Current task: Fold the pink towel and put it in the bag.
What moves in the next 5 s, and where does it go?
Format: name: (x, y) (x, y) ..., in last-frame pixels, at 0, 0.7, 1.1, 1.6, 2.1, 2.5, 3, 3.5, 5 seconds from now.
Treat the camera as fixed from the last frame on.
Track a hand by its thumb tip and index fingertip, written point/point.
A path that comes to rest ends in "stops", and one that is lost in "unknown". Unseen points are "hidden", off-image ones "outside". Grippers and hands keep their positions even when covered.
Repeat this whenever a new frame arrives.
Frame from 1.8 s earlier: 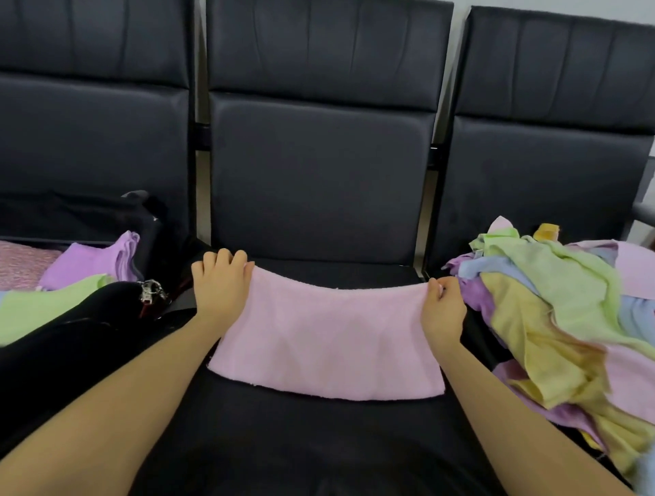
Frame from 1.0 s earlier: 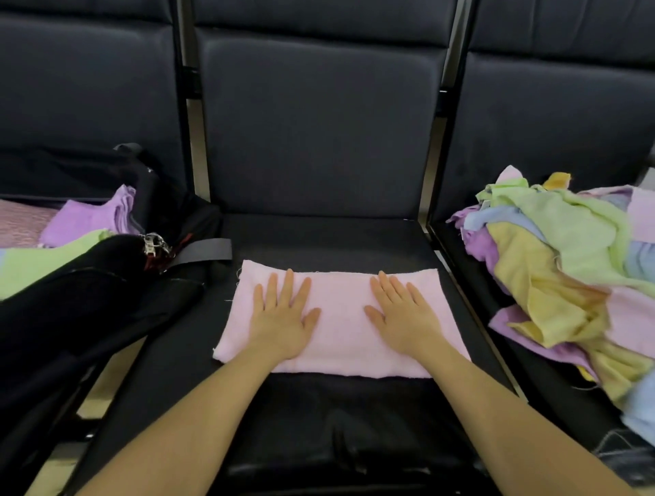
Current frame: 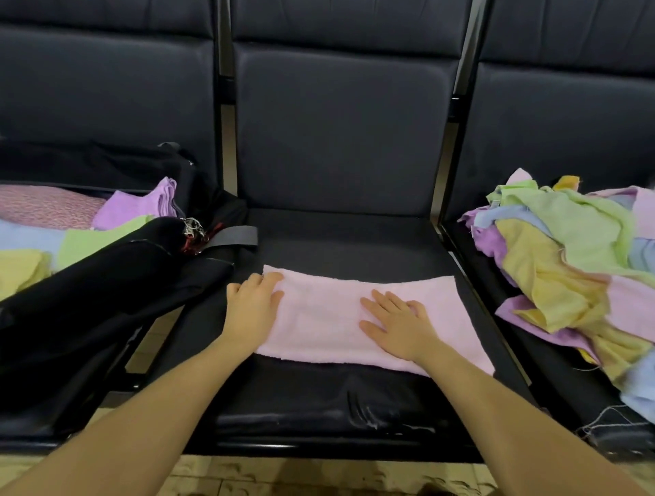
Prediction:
pale pink towel: (350, 322) (351, 319) (387, 323) (361, 316) (343, 300) (341, 301) (340, 301) (346, 299) (352, 302)
left hand: (277, 289)/(278, 271) (346, 268)/(347, 255) (408, 263)/(392, 258) (339, 305)/(334, 283) (324, 288)/(320, 267) (323, 322)/(325, 311) (329, 337)/(317, 328) (328, 329)/(313, 319) (322, 276)/(308, 268)
right hand: (363, 320)/(361, 296) (365, 313)/(372, 294) (434, 283)/(418, 273) (373, 298)/(370, 281) (362, 293)/(360, 280) (359, 308)/(365, 319) (357, 339)/(360, 331) (369, 305)/(371, 315) (371, 288)/(403, 284)

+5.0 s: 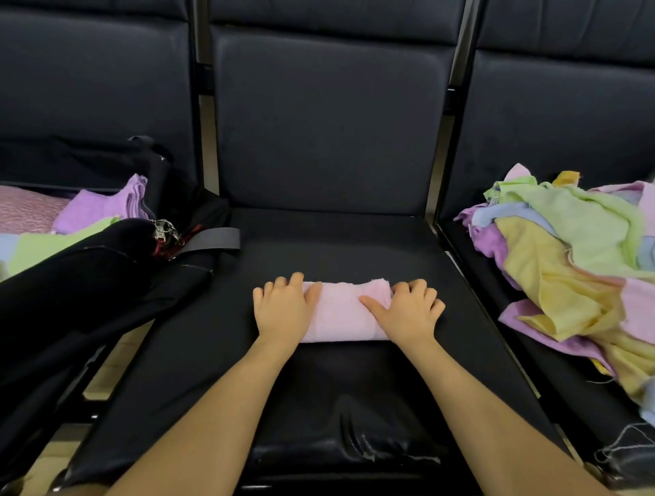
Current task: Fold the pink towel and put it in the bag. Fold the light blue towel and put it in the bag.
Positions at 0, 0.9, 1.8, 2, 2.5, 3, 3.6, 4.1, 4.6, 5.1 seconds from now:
pale pink towel: (344, 312) (249, 251) (74, 272) (78, 285) (70, 295) (89, 293) (59, 271) stops
light blue towel: (647, 254) (647, 254) (647, 254) (647, 254) (647, 254) (647, 254) (647, 254) (647, 254) (647, 254) outside
left hand: (312, 282)/(296, 273) (173, 206)/(166, 207) outside (3, 253)/(5, 252) (4, 281)/outside (37, 284)/(42, 255) (130, 223)/(147, 209) (456, 233)/(461, 211) (596, 245)/(595, 229) (638, 238)/(638, 222)
right hand: (365, 294)/(399, 289) (275, 225)/(301, 230) (57, 241)/(101, 214) (57, 258)/(104, 227) (53, 268)/(71, 243) (61, 269)/(88, 234) (195, 213)/(208, 196) (513, 229)/(511, 245) (624, 268)/(619, 273) outside

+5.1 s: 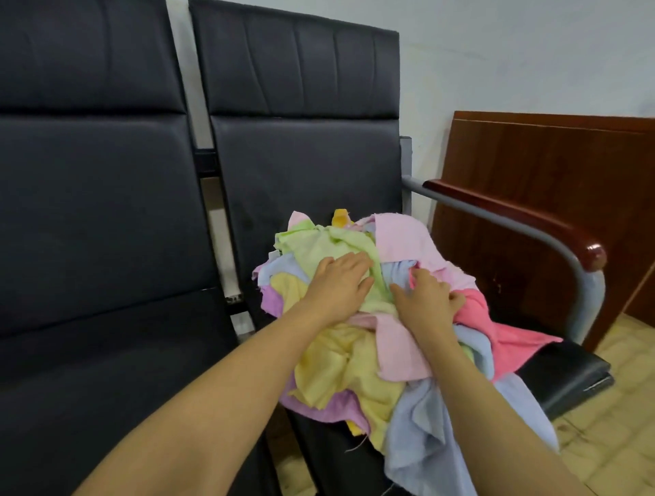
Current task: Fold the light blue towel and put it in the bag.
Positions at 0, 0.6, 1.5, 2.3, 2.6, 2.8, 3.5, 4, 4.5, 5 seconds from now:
light blue towel: (401, 276) (409, 266) (338, 300) (326, 320) (207, 359) (123, 458) outside outside outside outside
coral red towel: (496, 332) (496, 332) (496, 332) (496, 332) (496, 332) (496, 332) (496, 332) (368, 376) (360, 403) (355, 399)
left hand: (370, 273)/(372, 254) (392, 244)/(401, 248) (314, 292)/(313, 289) (272, 268)/(258, 279) (121, 265)/(119, 285) (2, 339)/(9, 364) outside/(76, 451) (281, 434)/(278, 378) (231, 415)/(225, 428) outside/(44, 471)
right hand: (399, 284)/(412, 278) (412, 243)/(406, 248) (361, 325)/(351, 332) (353, 290)/(347, 296) (232, 287)/(226, 293) (115, 359)/(109, 368) (147, 441)/(162, 437) (330, 411)/(334, 383) (320, 399)/(321, 395) (130, 443)/(135, 427)

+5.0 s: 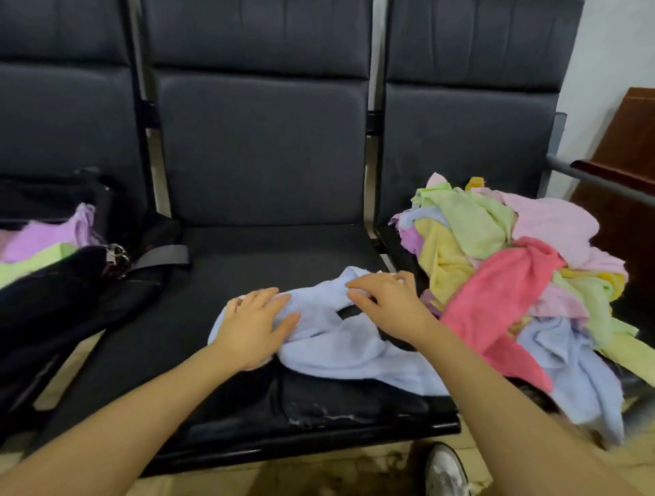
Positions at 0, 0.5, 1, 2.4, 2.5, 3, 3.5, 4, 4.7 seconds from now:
light blue towel: (325, 329) (287, 312) (281, 308) (261, 315) (261, 314) (271, 293) (278, 300) (273, 298) (253, 325)
left hand: (299, 312)/(290, 294) (252, 300)/(256, 278) (238, 309)/(229, 315) (200, 278)/(203, 283) (205, 275)/(208, 281) (242, 234)/(252, 219) (274, 236)/(281, 246) (234, 227)/(236, 241) (222, 219)/(229, 230)
right hand: (350, 286)/(343, 283) (302, 292)/(303, 282) (290, 285)/(291, 291) (277, 293)/(278, 304) (277, 282)/(278, 292) (280, 227)/(273, 224) (288, 238)/(281, 235) (302, 247)/(299, 240) (232, 283)/(227, 287)

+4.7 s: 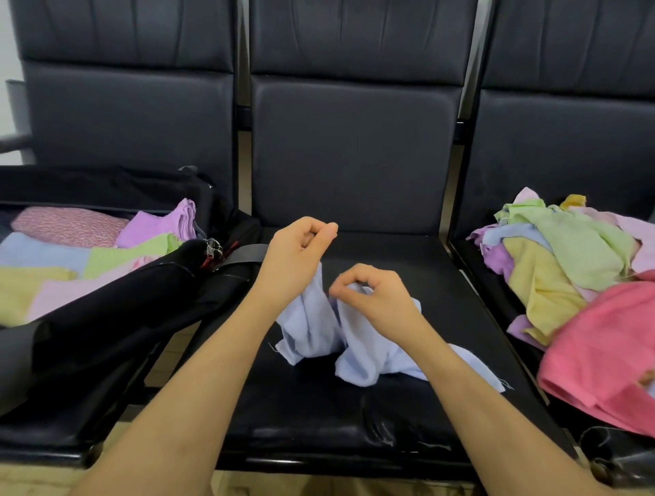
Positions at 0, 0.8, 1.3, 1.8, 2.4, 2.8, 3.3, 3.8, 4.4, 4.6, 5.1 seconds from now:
light blue towel: (353, 335) (341, 329) (339, 345) (352, 318) (363, 232) (393, 253) (394, 286) (394, 269) (398, 213) (409, 223) (425, 242)
left hand: (331, 225)/(333, 237) (322, 272)/(321, 268) (327, 286)/(328, 302) (293, 250)/(292, 252) (283, 110)/(292, 84) (300, 124)/(282, 77) (282, 131)/(300, 127) (302, 148)/(301, 123) (312, 48)/(299, 9) (302, 54)/(310, 24) (315, 64)/(315, 54)
right hand: (332, 290)/(329, 293) (346, 282)/(350, 285) (348, 294)/(345, 297) (418, 234)/(416, 219) (531, 85)/(540, 49) (567, 104)/(578, 86) (523, 171)/(515, 174) (527, 175)/(534, 148) (649, 49)/outside (640, 90)/outside (615, 117)/(645, 88)

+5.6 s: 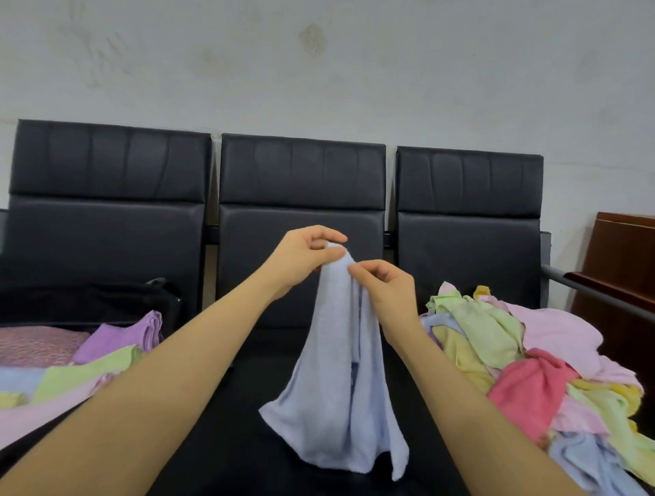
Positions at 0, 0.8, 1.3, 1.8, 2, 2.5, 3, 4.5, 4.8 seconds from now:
light blue towel: (340, 368) (341, 365) (334, 304) (340, 341) (339, 349) (327, 337) (329, 345) (327, 316) (324, 397)
left hand: (342, 250)/(345, 240) (294, 239)/(289, 232) (240, 200)/(240, 182) (237, 231)/(239, 207) (239, 227)/(234, 210) (224, 224)/(226, 229) (211, 210)/(215, 214) (227, 286)/(234, 294) (226, 348)/(224, 356)
right hand: (351, 268)/(351, 265) (405, 258)/(403, 247) (450, 237)/(463, 209) (457, 244)/(462, 223) (453, 247)/(460, 229) (453, 248)/(448, 243) (470, 232)/(463, 230) (427, 286)/(424, 286) (417, 343)/(412, 347)

